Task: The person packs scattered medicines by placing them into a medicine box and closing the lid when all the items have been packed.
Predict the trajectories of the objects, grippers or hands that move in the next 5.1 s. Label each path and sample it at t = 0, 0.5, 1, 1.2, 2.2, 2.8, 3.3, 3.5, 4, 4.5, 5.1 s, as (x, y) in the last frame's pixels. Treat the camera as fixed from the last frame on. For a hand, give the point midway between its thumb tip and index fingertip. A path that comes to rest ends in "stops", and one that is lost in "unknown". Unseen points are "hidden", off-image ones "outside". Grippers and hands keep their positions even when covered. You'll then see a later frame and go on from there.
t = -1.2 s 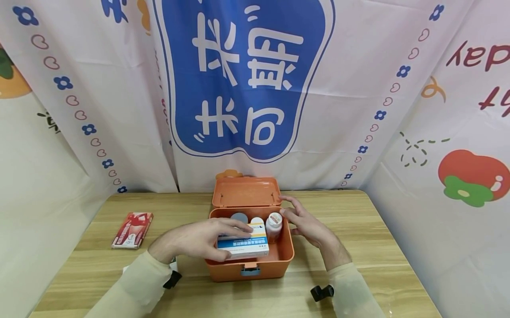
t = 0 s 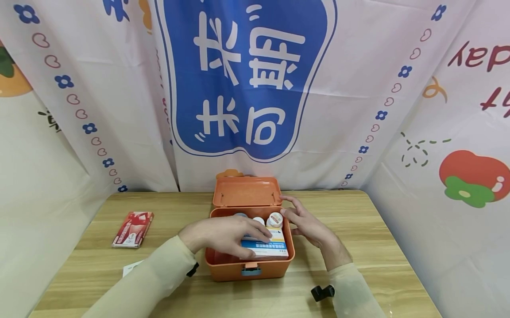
blue and white medicine box: (264, 244) (265, 246) (265, 248) (261, 253) stops
left hand: (256, 249) (260, 251) (259, 253) (260, 252) (255, 238) (238, 223) (225, 216) (219, 213) (203, 207) (187, 203) (172, 201)

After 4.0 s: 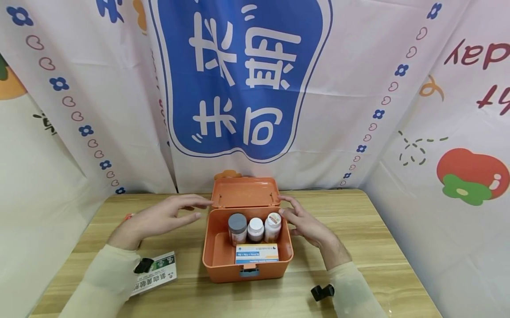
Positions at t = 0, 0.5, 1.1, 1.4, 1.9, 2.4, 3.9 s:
red medicine box: (128, 217) (128, 217) (128, 217) (128, 217) (128, 217) (128, 217) (136, 228)
left hand: (201, 209) (185, 205) (170, 203) (162, 203) (148, 204) (141, 210) (140, 222)

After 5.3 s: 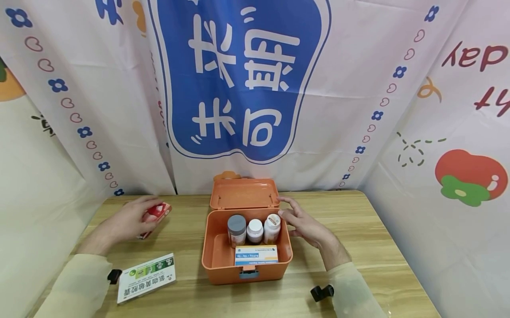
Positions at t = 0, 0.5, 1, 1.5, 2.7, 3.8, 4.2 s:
red medicine box: (153, 217) (163, 214) (173, 212) (185, 212) (221, 221) (246, 237) (250, 239)
left hand: (155, 212) (164, 210) (175, 209) (187, 209) (218, 219) (243, 238) (246, 243)

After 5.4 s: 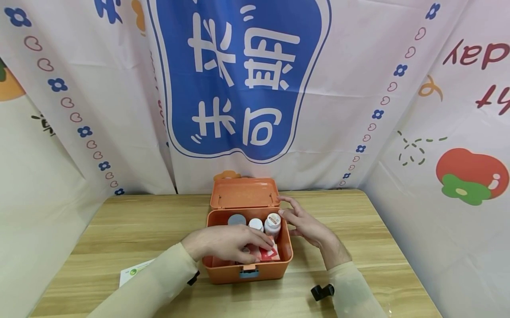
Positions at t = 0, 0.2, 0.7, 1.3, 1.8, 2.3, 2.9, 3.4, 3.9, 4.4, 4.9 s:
left hand: (258, 255) (259, 257) (258, 258) (264, 253) (262, 249) (253, 238) (234, 226) (217, 223) (204, 222) (193, 224) (188, 239)

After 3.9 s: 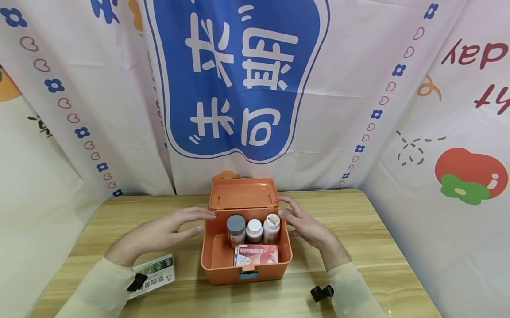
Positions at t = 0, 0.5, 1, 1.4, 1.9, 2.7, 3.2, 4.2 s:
green and white medicine box: (153, 276) (153, 276) (153, 276) (153, 276) (148, 279) (151, 273) (159, 262) (167, 246)
left hand: (203, 223) (192, 225) (186, 240) (178, 257) (169, 273) (170, 269) (176, 257) (175, 242)

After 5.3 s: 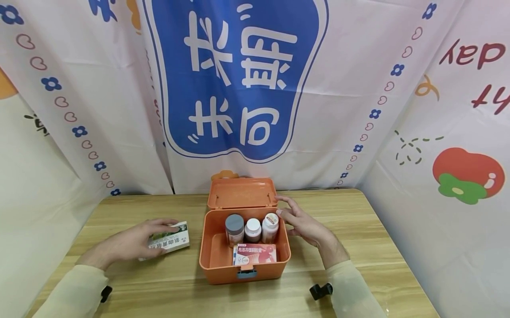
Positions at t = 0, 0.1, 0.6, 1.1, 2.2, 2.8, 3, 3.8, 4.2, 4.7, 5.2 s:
green and white medicine box: (166, 241) (166, 239) (169, 228) (174, 220) (189, 210) (199, 211) (204, 211) (224, 217) (236, 223) (244, 231) (248, 242)
left hand: (167, 242) (167, 240) (170, 227) (175, 221) (188, 215) (198, 216) (202, 217) (222, 222) (232, 229) (241, 236) (246, 244)

